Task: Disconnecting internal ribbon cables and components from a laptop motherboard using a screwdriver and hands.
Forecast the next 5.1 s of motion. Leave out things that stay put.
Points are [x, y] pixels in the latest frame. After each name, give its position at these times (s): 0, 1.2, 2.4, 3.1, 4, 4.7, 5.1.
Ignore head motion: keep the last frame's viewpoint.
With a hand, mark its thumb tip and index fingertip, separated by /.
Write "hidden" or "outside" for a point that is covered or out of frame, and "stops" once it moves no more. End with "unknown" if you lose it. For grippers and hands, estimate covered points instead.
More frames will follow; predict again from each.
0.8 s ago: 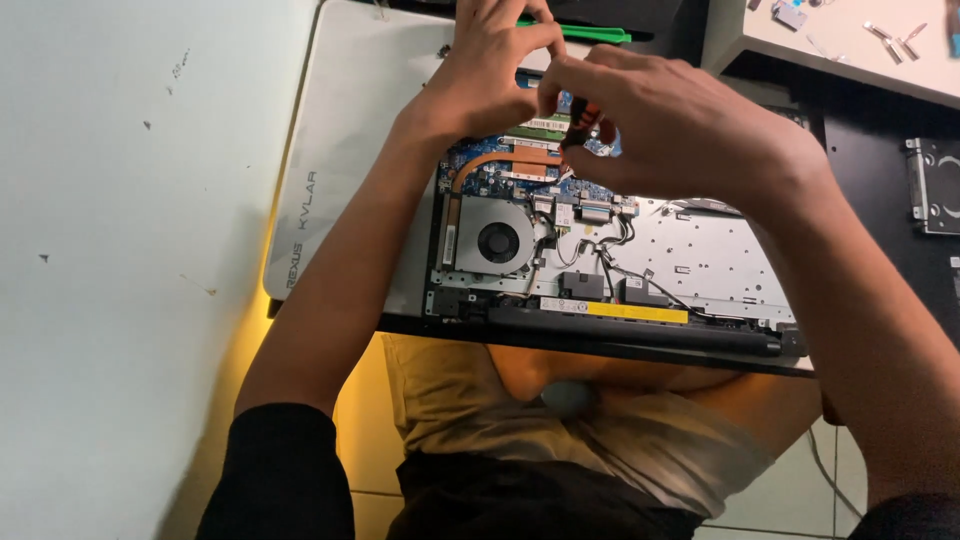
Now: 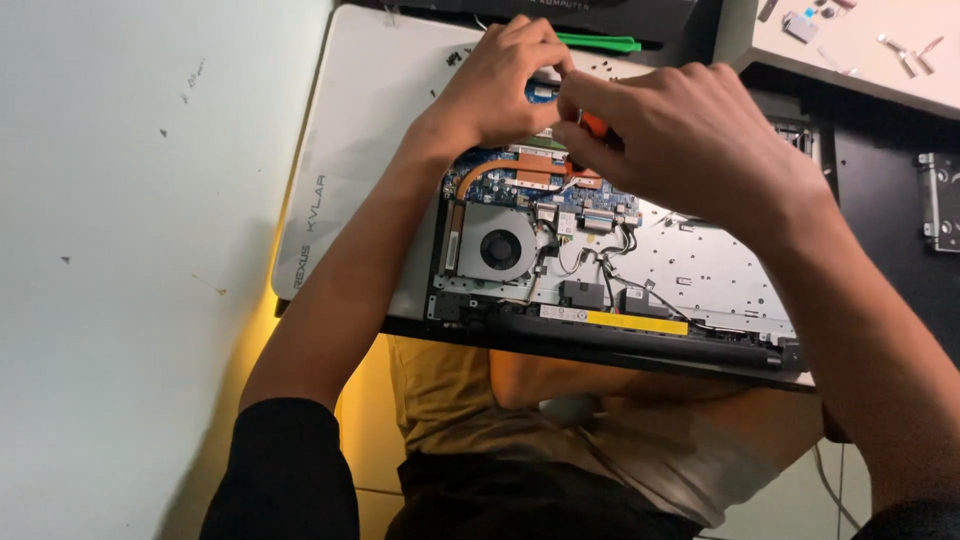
orange and black screwdriver: [590, 129] [603, 138] [588, 122] [550, 130] [547, 128] [514, 129] [507, 124]
left hand: [571, 106]/[567, 84] [539, 128]/[542, 116] [519, 114]/[509, 116] [514, 108]/[504, 111] [505, 119]/[497, 112] [500, 116]/[477, 115] [496, 120]/[480, 121]
right hand: [567, 145]/[582, 117] [577, 138]/[605, 124] [578, 133]/[581, 112] [538, 135]/[544, 118] [509, 119]/[564, 113] [513, 151]/[490, 119] [484, 154]/[521, 109]

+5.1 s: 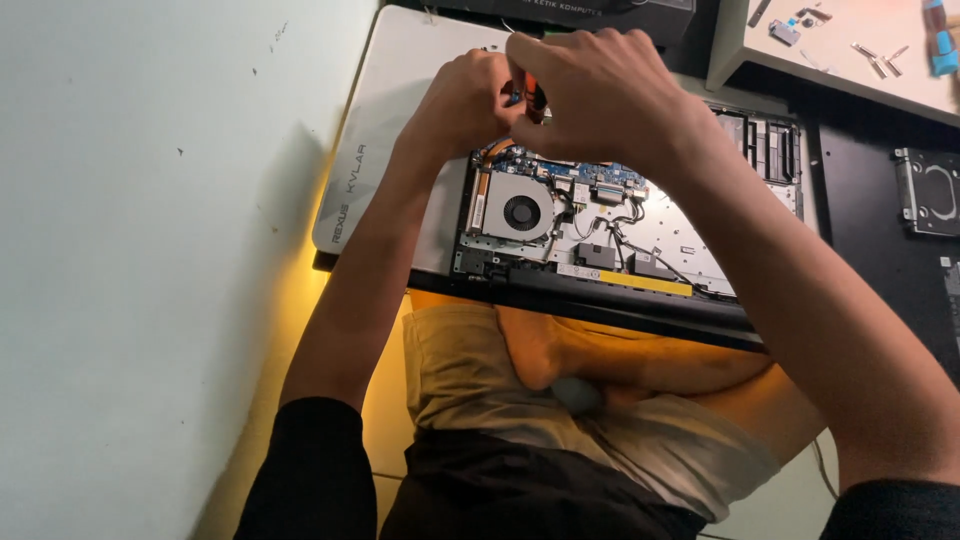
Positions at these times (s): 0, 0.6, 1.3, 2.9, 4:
orange and black screwdriver: [531, 96] [541, 93] [547, 91] [568, 57] [567, 67]
right hand: [510, 121]/[543, 84] [525, 107]/[544, 82] [520, 103]/[541, 86] [552, 59]/[567, 48] [551, 64]/[567, 51]

